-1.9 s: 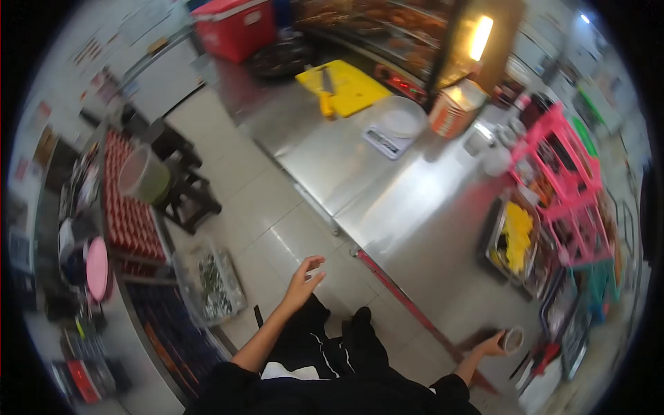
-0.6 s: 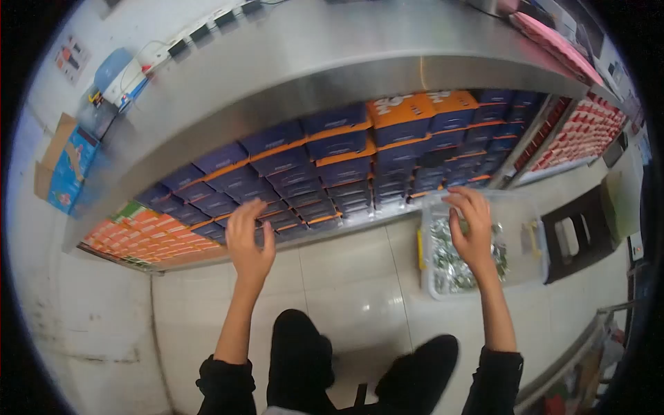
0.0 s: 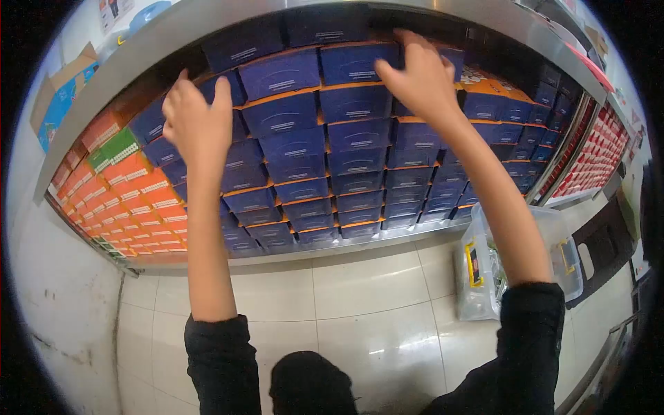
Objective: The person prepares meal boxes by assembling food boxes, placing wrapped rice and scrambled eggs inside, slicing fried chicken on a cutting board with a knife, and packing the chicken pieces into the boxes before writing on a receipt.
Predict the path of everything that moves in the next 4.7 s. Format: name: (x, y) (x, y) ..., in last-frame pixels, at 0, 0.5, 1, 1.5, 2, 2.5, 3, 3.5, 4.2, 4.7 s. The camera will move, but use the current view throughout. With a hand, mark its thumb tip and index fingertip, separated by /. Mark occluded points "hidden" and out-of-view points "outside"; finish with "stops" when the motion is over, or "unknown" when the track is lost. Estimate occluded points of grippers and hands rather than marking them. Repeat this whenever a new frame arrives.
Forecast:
orange and blue meal box: (327, 25) (343, 37) (482, 151) hidden hidden hidden hidden hidden hidden hidden
orange and blue meal box: (244, 44) (243, 64) (276, 262) hidden hidden hidden hidden hidden hidden hidden
left hand: (224, 82)/(194, 72) (238, 93)/(201, 82) (304, 383)/(261, 301) unknown
right hand: (379, 63)/(398, 39) (347, 50)/(390, 35) (548, 198)/(523, 191) unknown

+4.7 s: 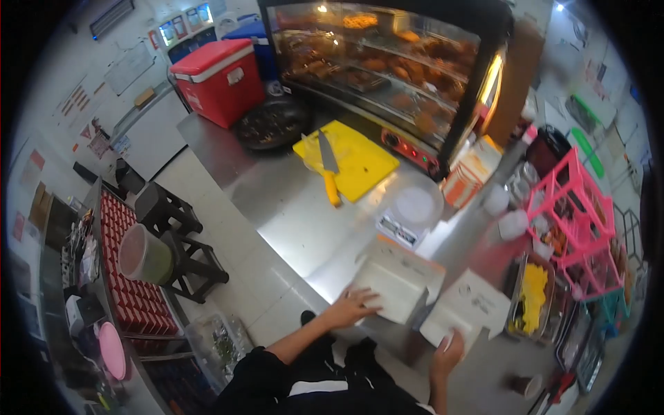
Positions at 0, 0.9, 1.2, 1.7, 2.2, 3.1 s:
orange and blue meal box: (464, 313) (451, 293) (447, 287) stops
white paper receipt: hidden outside outside outside outside (196, 13)
left hand: (367, 316)/(379, 308) (199, 161)/(203, 150) (175, 129)/(177, 123) (174, 87)/(178, 81) (166, 74)/(169, 70) (171, 86)/(172, 81)
right hand: (446, 337)/(451, 329) (264, 17)/(262, 12) outside outside outside (185, 76)/(190, 63)

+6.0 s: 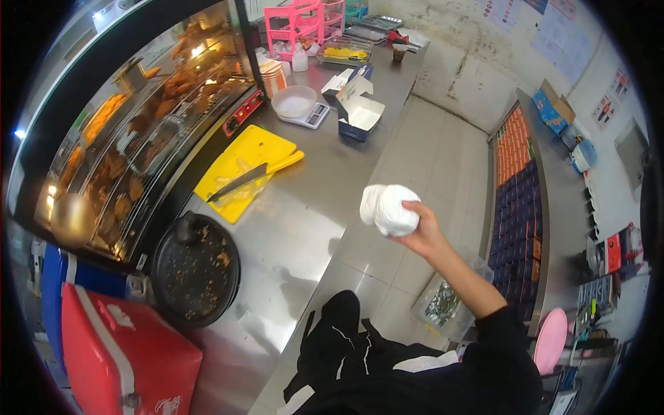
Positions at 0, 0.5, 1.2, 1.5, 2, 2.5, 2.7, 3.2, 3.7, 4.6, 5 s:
orange and blue meal box: (348, 83) (348, 83) (352, 76) (358, 93) (362, 97) (367, 83) stops
rice ball wrapped in white paper: hidden (372, 113) (395, 48) (376, 68) (372, 98) stops

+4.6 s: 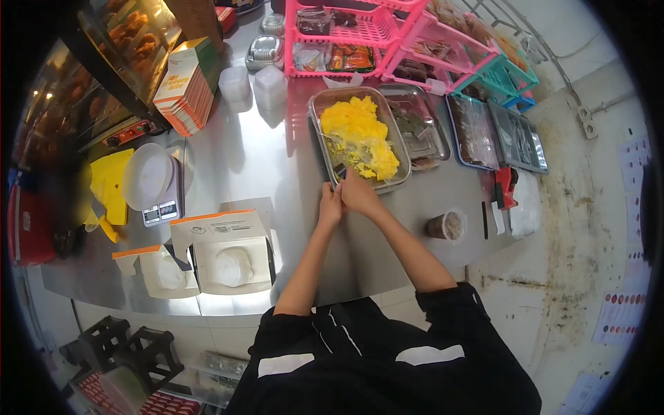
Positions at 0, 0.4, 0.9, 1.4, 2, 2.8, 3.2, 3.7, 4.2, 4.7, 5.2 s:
orange and blue meal box: (161, 271) (161, 271) (161, 271) (161, 271) (161, 271) (161, 271) (161, 271) (161, 271) (150, 270) (152, 275) (183, 271)
black plastic scoop: (341, 172) (361, 167) (353, 177) (212, 270) (357, 165) (351, 166) (357, 167) (348, 175) (162, 275) (169, 266) (346, 166)
left hand: (339, 183)/(336, 186) (337, 192)/(334, 192) (234, 298)/(231, 290) (217, 302)/(210, 295) (316, 236)/(313, 226) (338, 182)/(335, 186) (331, 193)/(330, 193) (180, 327)/(183, 319) (134, 296)/(143, 275) (146, 287)/(152, 273) (158, 304)/(155, 291)
right hand: (340, 182)/(351, 172) (367, 172)/(361, 173) (362, 180)/(355, 186) (218, 285)/(215, 265) (358, 178)/(365, 161) (357, 173)/(359, 155) (363, 167)/(360, 174) (356, 182)/(350, 188) (158, 293)/(157, 278) (168, 268)/(169, 273) (367, 156)/(375, 153)

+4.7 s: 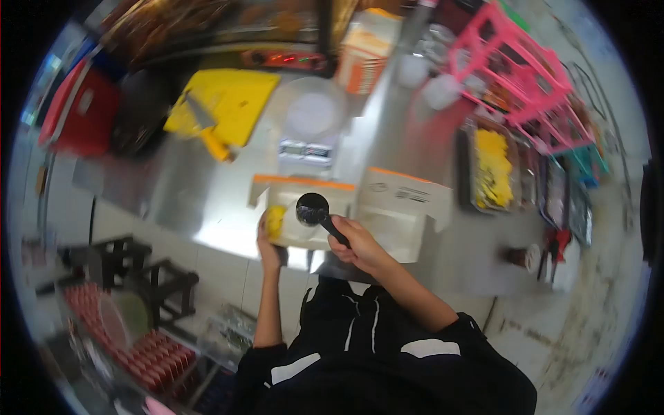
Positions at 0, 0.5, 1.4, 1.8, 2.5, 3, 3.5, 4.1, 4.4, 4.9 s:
orange and blue meal box: (303, 213) (350, 221) (350, 221) (350, 221) (329, 220) (458, 200) (414, 214) (332, 220) stops
black plastic scoop: (313, 210) (483, 183) (483, 172) stops
clear packet of green seaweed: hidden hidden (509, 145) (518, 213) (414, 225) stops
clear packet of green seaweed: hidden hidden hidden (520, 216) (329, 207) hidden hidden hidden (328, 205) (328, 205)
clear pouch of brown sauce: hidden hidden hidden hidden hidden (581, 114) (583, 117) (575, 197) (491, 246) (313, 222)
clear pouch of brown sauce: hidden hidden hidden hidden hidden (583, 116) (585, 119) (585, 192) (543, 234) (436, 238)
left hand: (262, 223)/(270, 210) (271, 247)/(266, 231) (453, 291)/(437, 277) (516, 245)/(508, 228) (329, 228)/(324, 203) (464, 217)/(457, 201) (500, 202)/(502, 186) (574, 190)/(566, 173) (494, 250)/(482, 230) (303, 225)/(306, 212)
right hand: (345, 212)/(334, 218) (511, 184)/(512, 184) (519, 151)/(521, 146) (540, 213)/(537, 214) (496, 230)/(496, 206) (580, 111)/(582, 112) (585, 112)/(586, 114) (588, 185)/(583, 181) (546, 229)/(540, 229) (431, 240)/(436, 239)

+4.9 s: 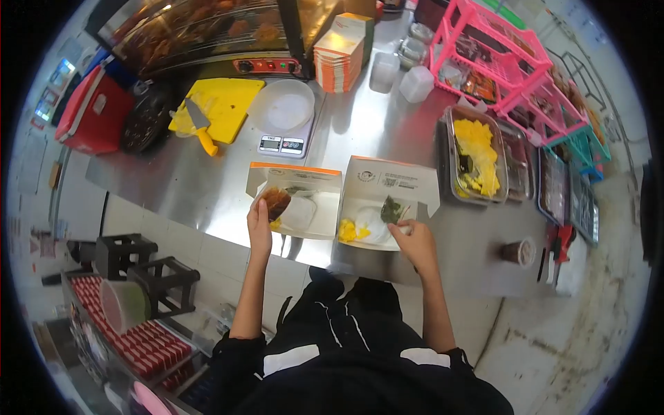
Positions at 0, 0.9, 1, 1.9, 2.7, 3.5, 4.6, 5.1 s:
clear pouch of brown sauce: (274, 201) (302, 185) (295, 188) (285, 189) (285, 189) (285, 189) hidden hidden
clear pouch of brown sauce: (400, 221) (389, 207) (371, 198) hidden hidden hidden hidden hidden
knife with yellow handle: (201, 127) (201, 127) (201, 127) (204, 120) (233, 118) stops
sliding glass door of food warmer: (244, 26) (244, 26) (244, 26) (244, 26) (244, 26) outside (174, 23) (174, 23)
left hand: (261, 200)/(269, 193) (292, 188)/(303, 179) (292, 197)/(304, 186) (185, 128)/(186, 126) (170, 149)/(172, 141) (177, 167)/(177, 155) unknown
right hand: (394, 222)/(404, 223) (390, 202)/(387, 196) (382, 205)/(380, 197) (208, 151)/(209, 136) (173, 154)/(174, 151) (230, 31)/(245, 27) unknown

